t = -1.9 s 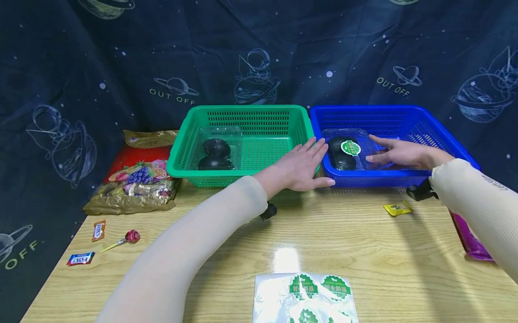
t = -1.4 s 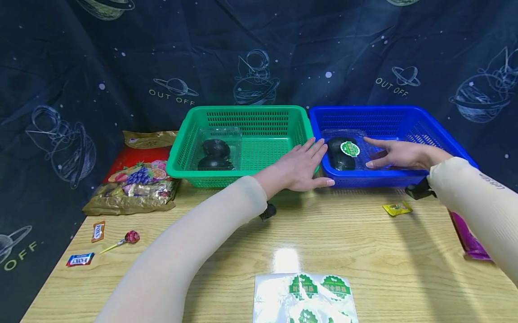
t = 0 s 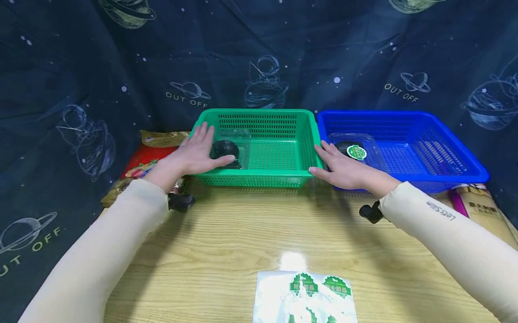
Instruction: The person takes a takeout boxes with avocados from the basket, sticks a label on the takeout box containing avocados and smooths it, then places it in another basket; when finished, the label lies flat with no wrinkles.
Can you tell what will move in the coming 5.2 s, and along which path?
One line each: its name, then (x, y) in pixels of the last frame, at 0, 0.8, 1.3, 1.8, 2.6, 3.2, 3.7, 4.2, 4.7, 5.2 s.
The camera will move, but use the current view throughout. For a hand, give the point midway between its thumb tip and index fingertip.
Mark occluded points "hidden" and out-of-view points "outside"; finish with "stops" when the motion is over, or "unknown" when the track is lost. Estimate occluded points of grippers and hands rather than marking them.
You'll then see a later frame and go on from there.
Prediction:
clear plastic box of avocados: (227, 151) (227, 151) (227, 151) (227, 151) (226, 149) (226, 148) (229, 144) (274, 140) (305, 225) (301, 223)
left hand: (219, 143) (199, 153) (199, 153) unknown
right hand: (304, 156) (271, 137) (229, 143) (223, 142) (223, 139) (220, 138) (224, 132) (288, 137) (326, 221) (313, 223)

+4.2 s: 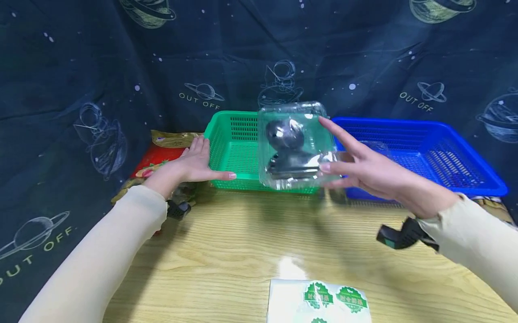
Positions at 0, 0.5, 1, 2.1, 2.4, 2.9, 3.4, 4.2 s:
clear plastic box of avocados: (296, 146) (323, 233) (317, 230) (317, 231) (315, 233) (314, 233) (313, 232) (321, 232)
right hand: (311, 144) (345, 230) (330, 231) (326, 231) (326, 231) (327, 203) (329, 208) (340, 222)

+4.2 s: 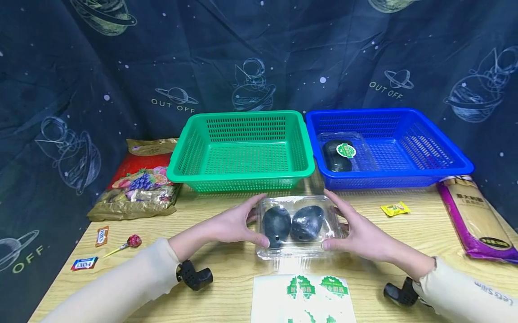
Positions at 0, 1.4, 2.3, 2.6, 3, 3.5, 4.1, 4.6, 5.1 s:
round green and white label: (301, 288) (301, 288) (301, 288) (301, 288) (301, 288) (305, 293) (309, 264) (305, 215) (298, 214)
left hand: (260, 214) (250, 259) (281, 287) (280, 288) (283, 284) (285, 282) (281, 281) (256, 260) (254, 219)
right hand: (315, 214) (313, 270) (300, 291) (291, 285) (290, 284) (290, 284) (303, 255) (291, 209) (282, 209)

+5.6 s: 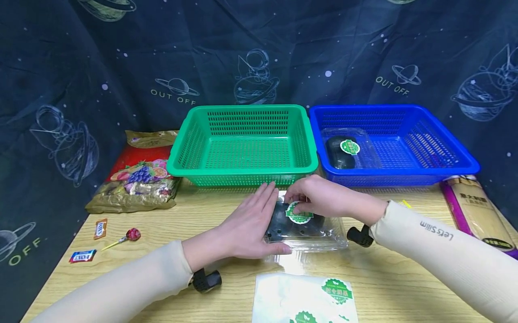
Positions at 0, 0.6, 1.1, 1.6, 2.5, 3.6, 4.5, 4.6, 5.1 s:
right hand: (282, 208) (284, 218) (276, 228) (293, 223) (287, 240) (297, 233) unknown

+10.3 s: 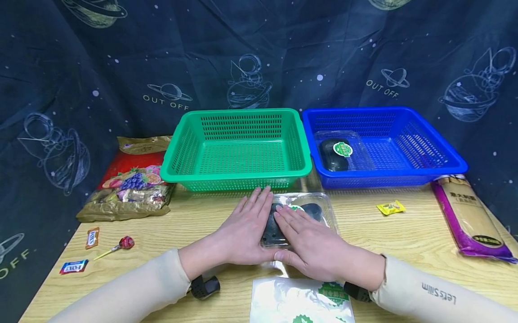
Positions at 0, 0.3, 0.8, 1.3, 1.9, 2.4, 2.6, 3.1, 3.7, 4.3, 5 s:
right hand: (267, 233) (278, 229) (290, 228) (294, 239) (288, 232) (273, 243) (270, 239) (266, 233) (285, 228) (296, 233) (271, 236)

